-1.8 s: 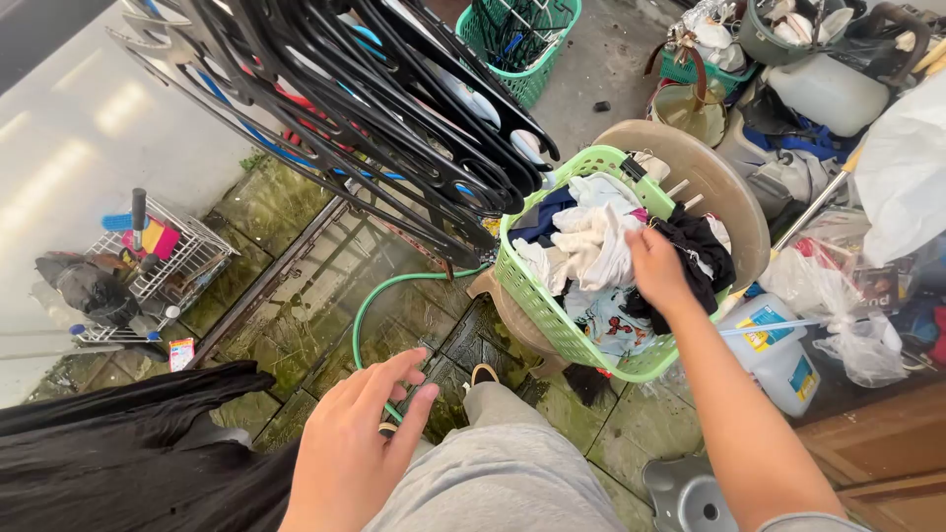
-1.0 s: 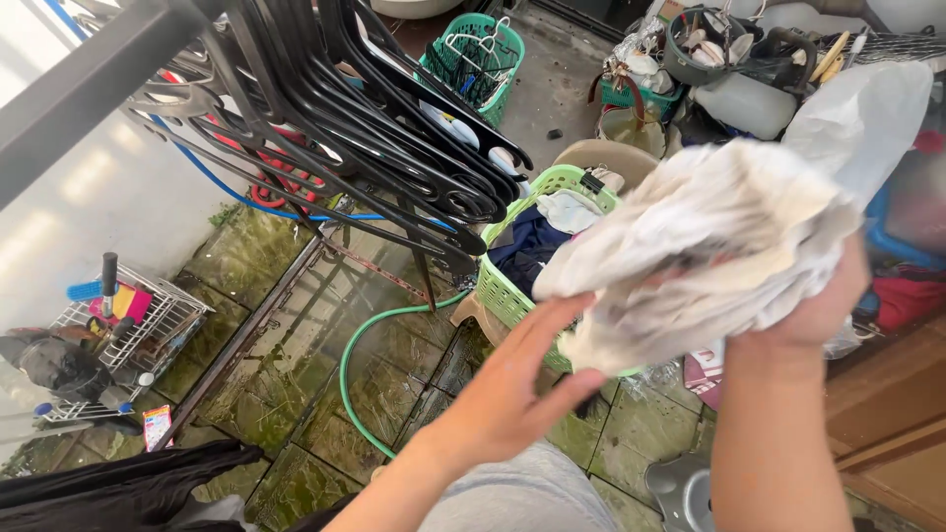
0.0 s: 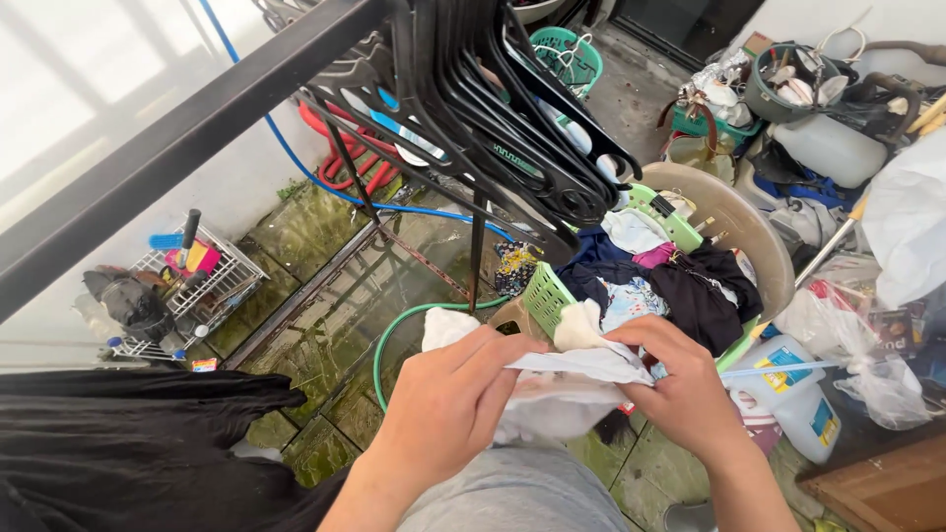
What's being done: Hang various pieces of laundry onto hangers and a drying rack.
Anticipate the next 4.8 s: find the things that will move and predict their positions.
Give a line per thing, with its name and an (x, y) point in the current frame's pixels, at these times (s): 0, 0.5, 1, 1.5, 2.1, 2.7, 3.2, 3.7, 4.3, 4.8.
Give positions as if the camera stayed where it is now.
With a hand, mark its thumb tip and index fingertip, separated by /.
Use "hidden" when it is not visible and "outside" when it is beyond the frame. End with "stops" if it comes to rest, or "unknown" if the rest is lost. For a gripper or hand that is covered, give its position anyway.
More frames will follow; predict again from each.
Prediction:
white printed T-shirt: (562, 381) (509, 356) (499, 359) (448, 359) (466, 362) (436, 356) (442, 361) (438, 365) (430, 357) (435, 343)
pale pink plastic hanger: hidden hidden hidden hidden (552, 94) (552, 94) (539, 92) (511, 65) (644, 148) (752, 352)
left hand: (514, 373)/(536, 352) (420, 348)/(440, 319) (404, 364)/(419, 331) (432, 374)/(447, 348) (407, 371)/(422, 337) (403, 369)/(414, 336) (401, 368)/(412, 337) (399, 372)/(411, 345) (397, 367)/(411, 333) (402, 344)/(411, 304)
right hand: (618, 379)/(610, 338) (620, 355)/(577, 326) (599, 367)/(569, 338) (648, 176)/(701, 120) (531, 210)/(532, 166) (593, 160)/(617, 136) (557, 167)/(581, 125) (536, 128)/(544, 130) (699, 239)/(704, 235) (800, 419)/(792, 433)

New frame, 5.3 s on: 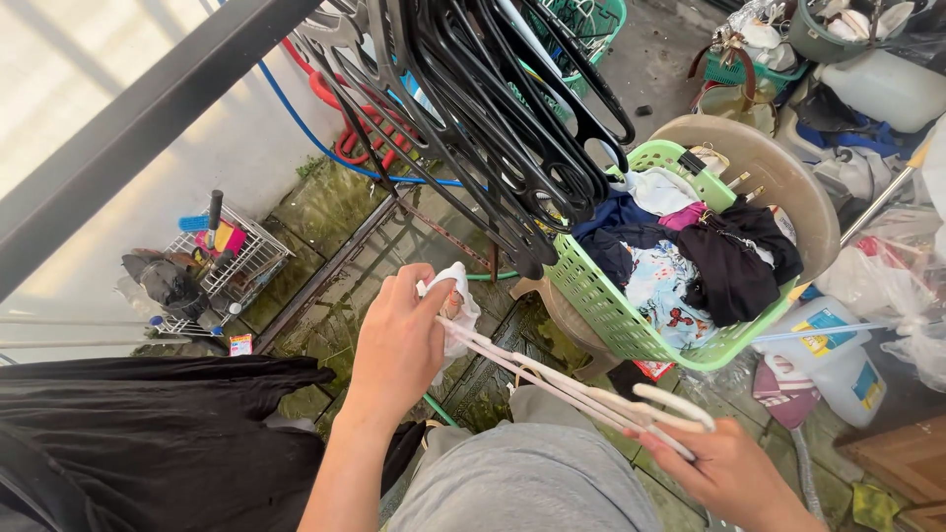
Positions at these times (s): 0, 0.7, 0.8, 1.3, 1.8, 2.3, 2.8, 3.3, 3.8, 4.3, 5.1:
white printed T-shirt: (454, 307) (470, 307) (465, 306) (426, 313) (432, 297) (424, 276) (422, 301) (453, 375) (419, 344) (426, 358) (447, 345)
pale pink plastic hanger: (584, 392) (554, 362) (547, 355) (536, 369) (540, 358) (567, 335) (579, 334) (559, 354) (513, 361) (499, 363) (385, 344)
left hand: (432, 326)/(449, 285) (427, 333)/(441, 284) (427, 336)/(433, 280) (418, 348)/(431, 285) (478, 374)/(525, 320) (486, 369)/(496, 295) (334, 282)/(336, 270) (399, 307)/(370, 265) (433, 374)/(392, 364) (396, 384)/(357, 377) (322, 363)/(296, 374)
right hand: (650, 447)/(629, 429) (606, 402)/(606, 400) (606, 398)/(595, 388) (599, 405)/(581, 398) (551, 377)/(537, 370) (570, 358)/(551, 353) (588, 354)/(570, 336) (575, 363)/(564, 358) (588, 324)/(551, 335) (475, 340)/(467, 331) (593, 303)/(570, 296)

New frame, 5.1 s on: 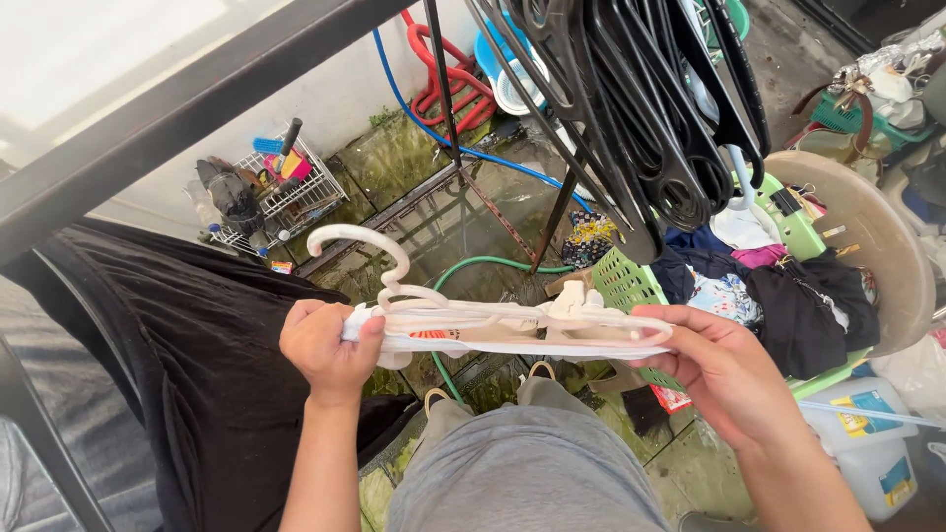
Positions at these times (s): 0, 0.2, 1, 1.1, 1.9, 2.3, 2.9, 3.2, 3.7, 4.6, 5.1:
white printed T-shirt: (495, 328) (516, 330) (506, 336) (526, 333) (317, 296) (272, 275) (280, 308) stops
pale pink plastic hanger: (443, 310) (443, 312) (559, 300) (567, 304) (221, 309) (127, 273) (111, 294) stops
navy blue garment: (695, 251) (695, 251) (695, 251) (695, 251) (695, 251) (695, 251) (695, 251) (695, 251) (675, 214) (923, 166) hidden
left hand: (391, 312)/(361, 316) (410, 319)/(374, 324) (461, 352)/(390, 383) (453, 360)/(380, 388) (253, 397)/(181, 308) (188, 431)/(154, 363) (468, 371)/(446, 348) (545, 361)/(540, 308) (521, 393)/(499, 345) (566, 373)/(550, 322) (654, 373)/(634, 305)
right hand: (665, 327)/(640, 314) (677, 329)/(648, 322) (625, 237)/(615, 234) (627, 255)/(618, 251) (341, 369)/(310, 363) (200, 347)/(210, 323) (684, 319)/(697, 310) (684, 282)/(698, 268) (639, 233)/(654, 225) outside unknown

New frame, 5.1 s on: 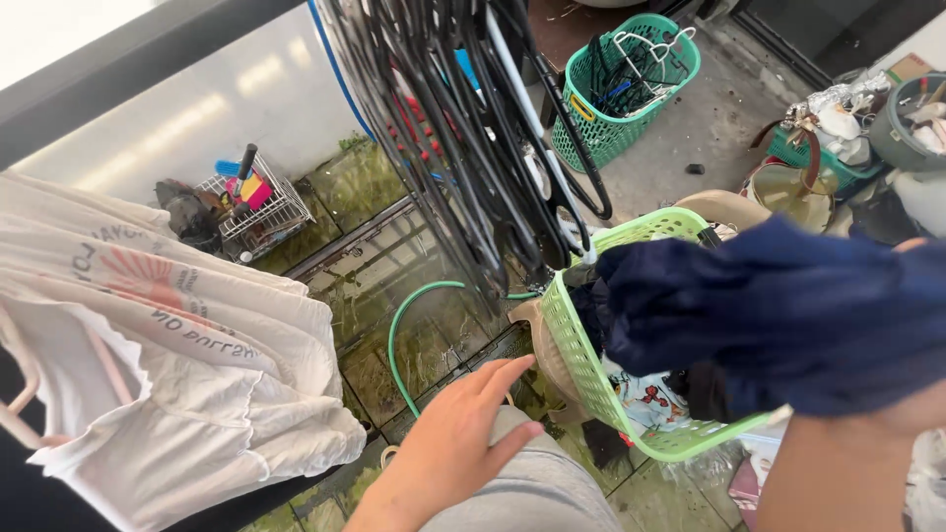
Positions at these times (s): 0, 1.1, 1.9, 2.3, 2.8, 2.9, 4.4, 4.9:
navy blue garment: hidden (375, 428) (307, 510) (287, 472) (294, 492) (318, 480) (298, 470) (315, 449)
left hand: (536, 430)/(520, 357) (334, 413)/(338, 395) (325, 427)/(318, 404) (239, 417)/(245, 399) (346, 489)/(338, 421) (355, 475)/(360, 428) (313, 453)/(327, 444) (301, 441)/(317, 418)

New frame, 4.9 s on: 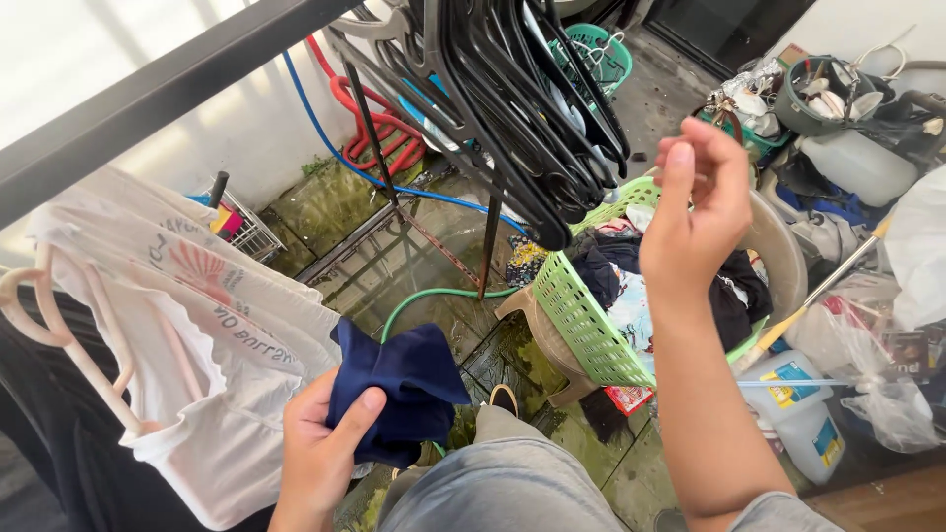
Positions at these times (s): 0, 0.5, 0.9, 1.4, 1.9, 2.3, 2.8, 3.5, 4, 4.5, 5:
navy blue garment: (402, 387) (407, 386) (406, 394) (397, 378) (448, 368) (460, 358) (462, 352) (439, 366) (427, 372) stops
bunch of green, black and pink hangers: hidden (902, 470) (902, 470) (902, 470) (902, 470) (833, 260) (787, 256) (748, 180) (624, 104) (572, 34) (560, 38)
left hand: (377, 394)/(385, 375) (382, 389)/(389, 379) (376, 392)/(384, 379) (364, 370)/(371, 343) (415, 355)/(420, 333) (426, 348)/(428, 325) (435, 348)/(440, 335) (419, 363)/(427, 350) (410, 364)/(418, 350) (402, 367)/(409, 358) (404, 367)/(412, 363)
right hand: (672, 149)/(674, 130) (594, 151)/(585, 140) (577, 166)/(569, 140) (701, 216)/(723, 196) (760, 344)/(801, 357) (721, 302)/(726, 329) (698, 331)/(695, 337) (705, 253)/(731, 214) (621, 141)/(637, 99) (564, 68)/(577, 23) (557, 52)/outside

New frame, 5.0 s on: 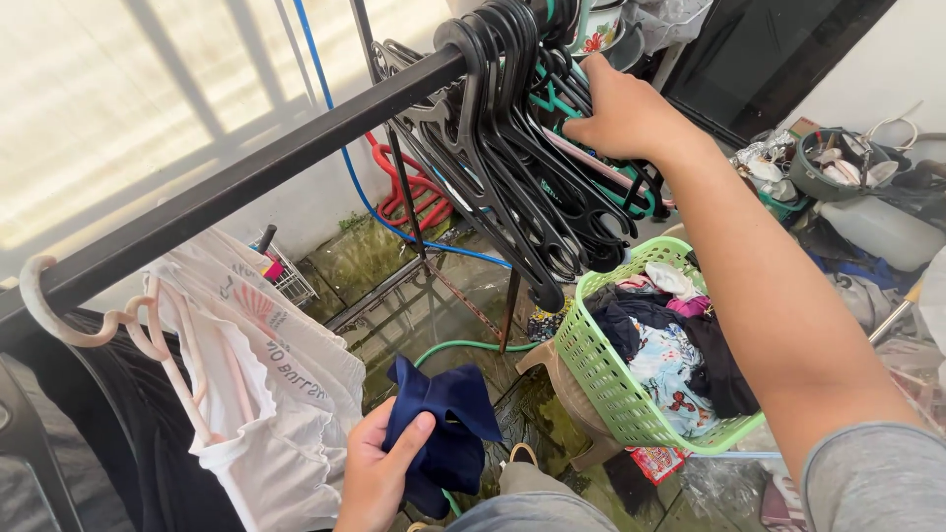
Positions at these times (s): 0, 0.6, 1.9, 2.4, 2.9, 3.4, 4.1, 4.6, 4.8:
navy blue garment: (443, 426) (454, 430) (455, 425) (455, 426) (453, 429) (472, 409) (457, 393) stops
bunch of green, black and pink hangers: (576, 118) (560, 94) (562, 134) (561, 106) (569, 115) (566, 112) (557, 130) stops
left hand: (426, 418)/(434, 414) (438, 419)/(445, 413) (442, 423)/(449, 422) (443, 424)/(448, 419) (441, 424)/(446, 420) (467, 387)/(474, 384) (449, 375)/(457, 375) stops
right hand: (574, 126)/(591, 72) (554, 137)/(574, 59) (557, 128)/(564, 7) (554, 128)/(572, 66) (578, 119)/(590, 106) (573, 121)/(575, 85) (536, 56)/(553, 56) (539, 68)/(555, 27) (540, 66)/(559, 32)

